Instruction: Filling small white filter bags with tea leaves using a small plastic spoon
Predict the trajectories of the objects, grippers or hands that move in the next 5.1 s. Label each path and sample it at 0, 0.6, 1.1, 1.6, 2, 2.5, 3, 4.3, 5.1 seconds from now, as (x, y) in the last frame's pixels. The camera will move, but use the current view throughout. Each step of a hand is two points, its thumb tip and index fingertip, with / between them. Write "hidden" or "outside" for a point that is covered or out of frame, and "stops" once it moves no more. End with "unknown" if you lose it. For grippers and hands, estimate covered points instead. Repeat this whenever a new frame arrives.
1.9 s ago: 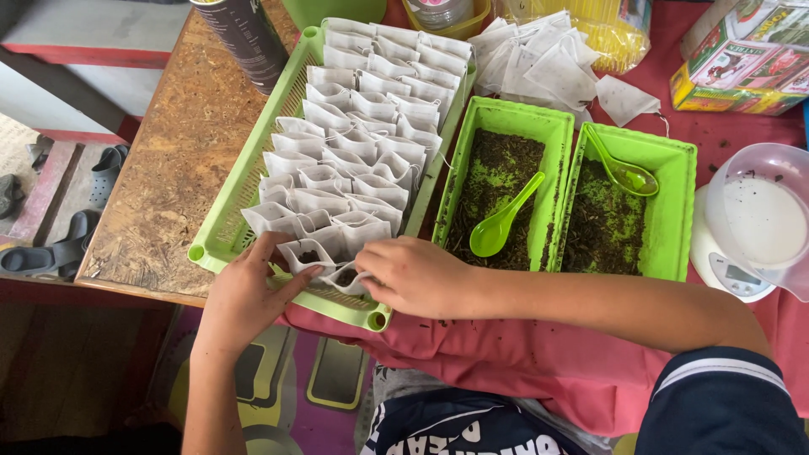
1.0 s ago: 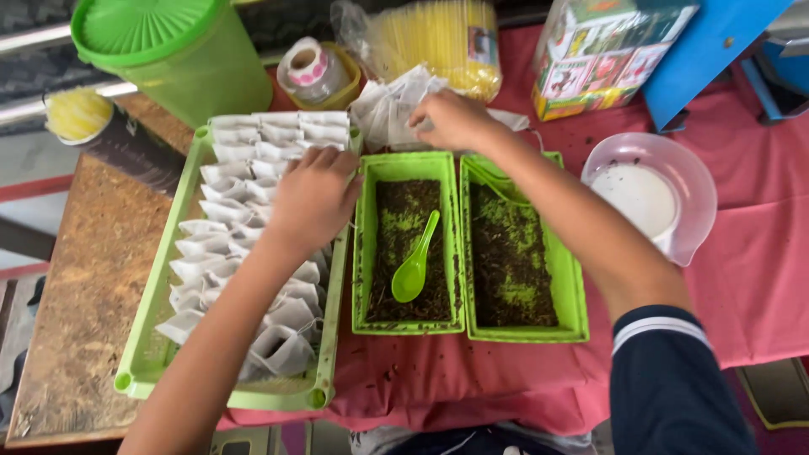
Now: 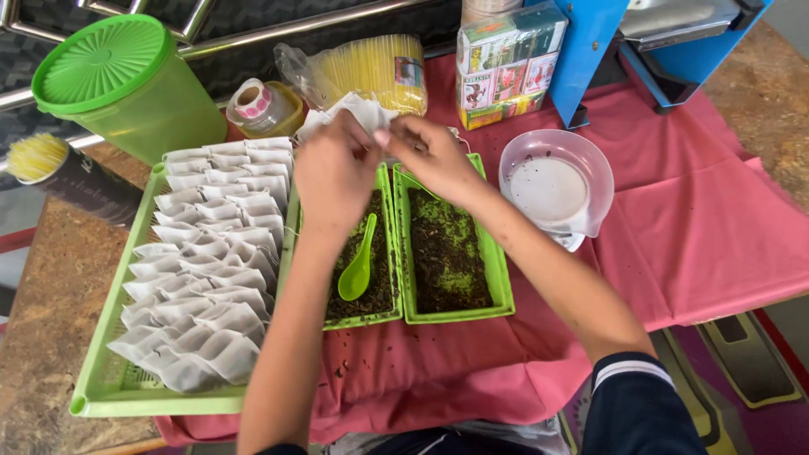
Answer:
white filter bag: (374, 124) (391, 196) (397, 197) (403, 211) (318, 194) (310, 195) (298, 196) (325, 206) (327, 217)
bright green plastic spoon: (359, 265) (359, 265) (359, 265) (359, 265) (360, 268) (363, 256) hidden (379, 208) (367, 196)
left hand: (379, 146)/(365, 150) (391, 197)/(383, 198) (401, 221)/(401, 204) (387, 217)/(396, 205) (291, 190)/(294, 185) (281, 189)/(284, 186) (268, 192)/(272, 178) (311, 211)/(319, 192) (327, 205)/(329, 193)
right hand: (383, 136)/(380, 136) (405, 207)/(400, 199) (413, 216)/(403, 200) (418, 200)/(408, 186) (367, 255)/(360, 243) (375, 238)/(364, 229) (357, 213)/(340, 213) (398, 193)/(391, 197) (380, 179)/(375, 180)

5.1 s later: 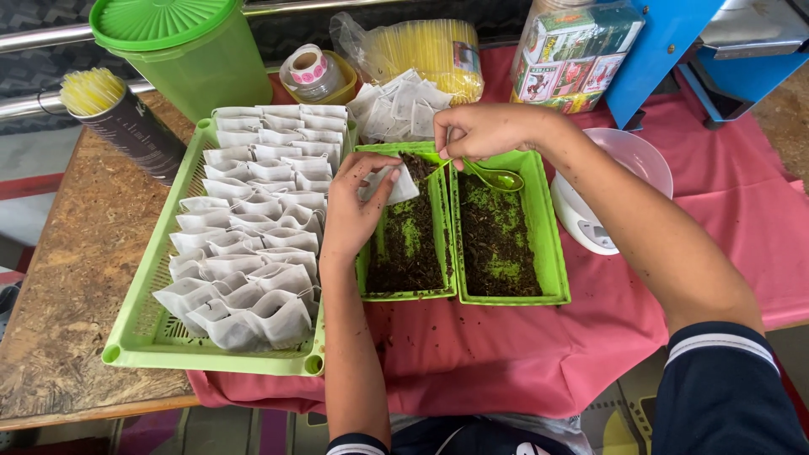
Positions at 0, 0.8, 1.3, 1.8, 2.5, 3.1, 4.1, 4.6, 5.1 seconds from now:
white filter bag: (394, 185) (404, 183) (389, 176) (381, 175) (377, 171) (376, 170) (385, 176) (380, 179) (362, 169)
bright green plastic spoon: (427, 171) (440, 153) (412, 156) (412, 150) (409, 156) (406, 260) (435, 152) (397, 158) (422, 155)
left hand: (397, 172)/(401, 160) (425, 197)/(407, 133) (413, 181)/(385, 132) (399, 178)/(387, 140) (392, 172)/(373, 129) (389, 172)/(370, 128) (391, 191)/(388, 141) (398, 176)/(380, 128) (380, 165)/(359, 122)
right hand: (448, 153)/(440, 154) (440, 159)/(434, 160) (421, 160)/(405, 140) (435, 148)/(436, 140) (430, 171)/(417, 166) (433, 236)/(407, 246) (473, 136)/(459, 145) (424, 161)/(410, 145) (448, 156)/(437, 147)

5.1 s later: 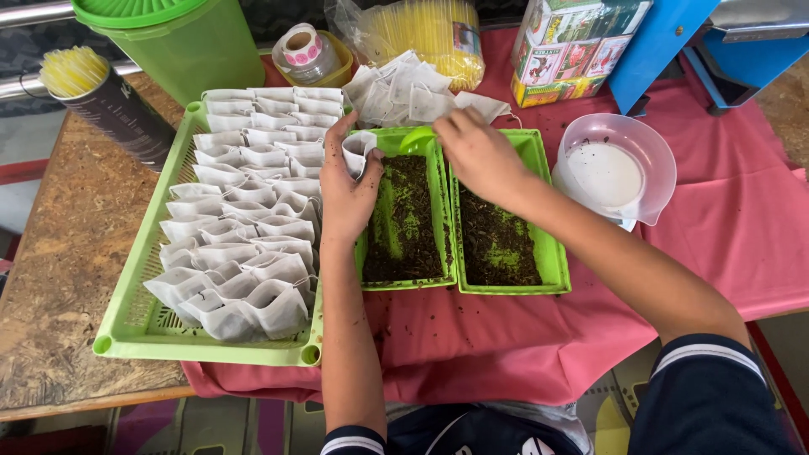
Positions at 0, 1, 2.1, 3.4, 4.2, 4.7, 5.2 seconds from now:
white filter bag: (358, 153) (360, 153) (386, 168) (375, 161) (379, 185) (399, 198) (399, 198)
bright green plastic spoon: (420, 139) (412, 240) (439, 131) (422, 224) stops
translucent green plastic spoon: (501, 162) (501, 162) (501, 162) (501, 162) (501, 162) (491, 153) (489, 177)
left hand: (377, 149)/(355, 104) (380, 153)/(362, 107) (410, 175)/(395, 124) (396, 166)/(375, 114) (372, 148)/(381, 121) (419, 186)/(422, 149) (419, 184)/(421, 149)
right hand: (447, 141)/(435, 131) (415, 237)/(414, 239) (456, 100)/(458, 116) (433, 168)/(429, 132) (488, 167)/(482, 144) (486, 181)/(485, 151) (483, 186)/(474, 175)

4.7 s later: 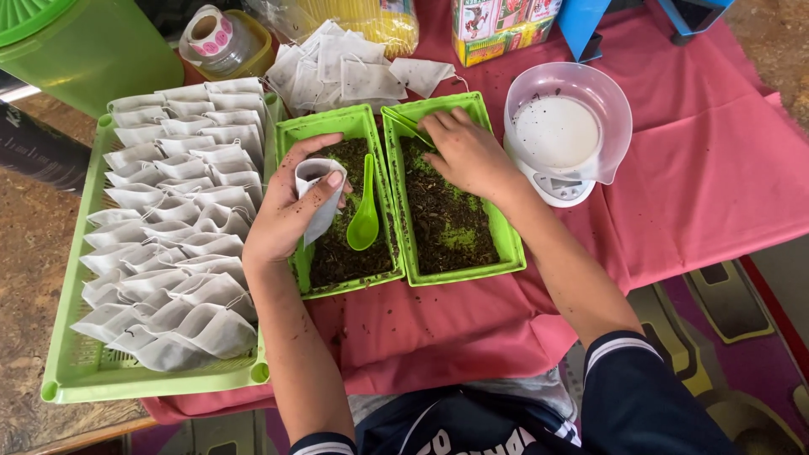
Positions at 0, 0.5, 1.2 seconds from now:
translucent green plastic spoon: (415, 130) (413, 159) (426, 166)
right hand: (426, 157)/(421, 124) (421, 164)/(412, 153) (435, 157)/(433, 152)

